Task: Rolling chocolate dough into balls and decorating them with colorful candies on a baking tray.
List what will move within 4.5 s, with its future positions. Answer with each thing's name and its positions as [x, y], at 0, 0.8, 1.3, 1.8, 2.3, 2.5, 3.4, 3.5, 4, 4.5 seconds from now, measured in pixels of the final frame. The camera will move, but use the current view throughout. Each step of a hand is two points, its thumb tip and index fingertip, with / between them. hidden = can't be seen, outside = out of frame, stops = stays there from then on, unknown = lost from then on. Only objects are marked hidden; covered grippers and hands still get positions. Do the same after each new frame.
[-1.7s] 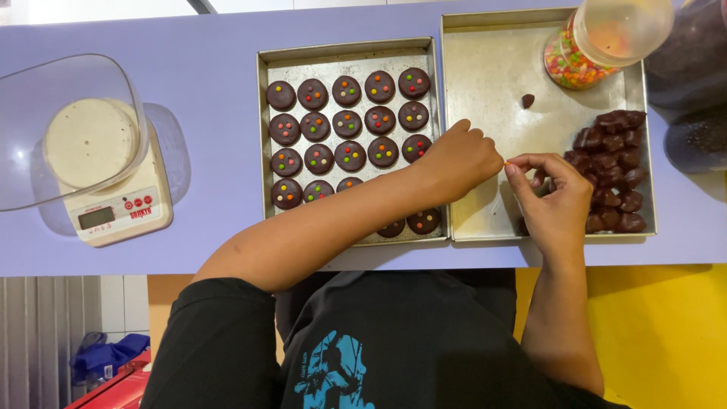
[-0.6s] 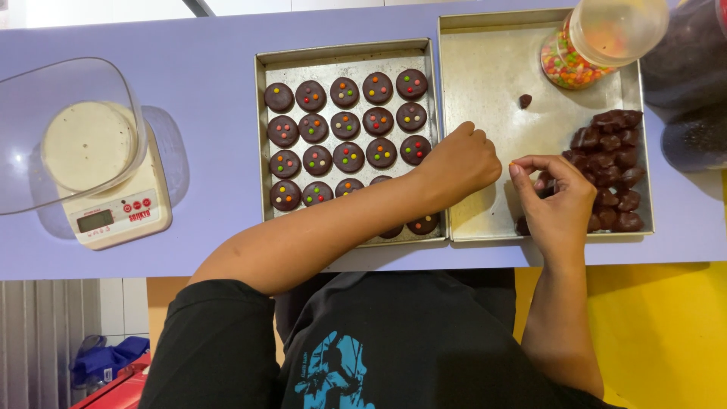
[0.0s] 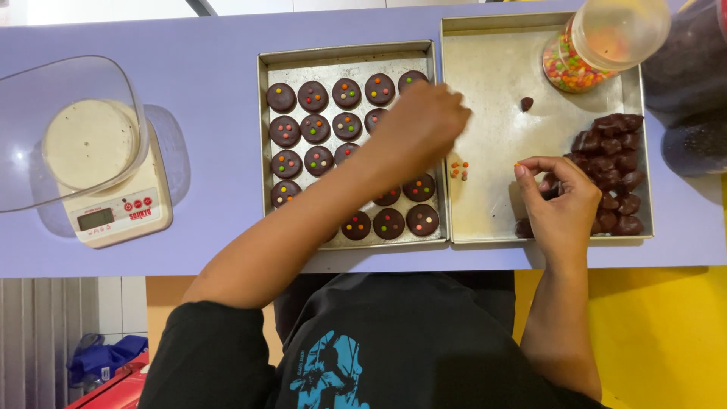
small orange candy: [518, 166] hidden hidden hidden hidden hidden hidden hidden [288, 96] [288, 96]
left hand: [440, 123]/[447, 132] [269, 97]/[270, 100] [262, 103]/[276, 103] [242, 81]/[250, 73] [238, 88]/[242, 73] [234, 87]/[240, 73] [234, 88]/[240, 75] [234, 89]/[241, 75] [242, 92]/[248, 78] [297, 115]/[299, 109]
right hand: [522, 168]/[521, 169] [512, 167]/[511, 167] [507, 163]/[507, 164] [331, 96]/[336, 95] [286, 89]/[287, 90] [286, 85]/[290, 88] [306, 91]/[294, 96] [307, 93]/[292, 99] [314, 59]/[307, 61] [434, 102]/[430, 100]

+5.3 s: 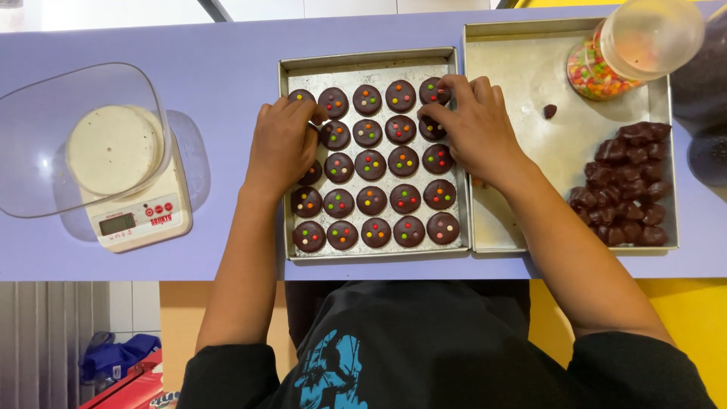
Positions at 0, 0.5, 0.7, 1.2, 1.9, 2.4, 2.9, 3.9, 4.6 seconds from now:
clear jar of colorful candies: [626, 51] [626, 51] [626, 51] [626, 51] [626, 51] [626, 51] [610, 59] hidden outside
left hand: [298, 132]/[316, 124] [300, 135]/[320, 129] [302, 135]/[322, 129] [304, 137]/[323, 132] [281, 127]/[298, 113] [283, 162]/[282, 137] [260, 150]/[254, 127] [260, 148]/[264, 135] [256, 151]/[261, 140]
right hand: [461, 130]/[426, 111] [459, 129]/[427, 110] [460, 129]/[427, 110] [464, 130]/[432, 112] [463, 113]/[438, 94] [666, 127]/[660, 107] [590, 52]/outside unknown

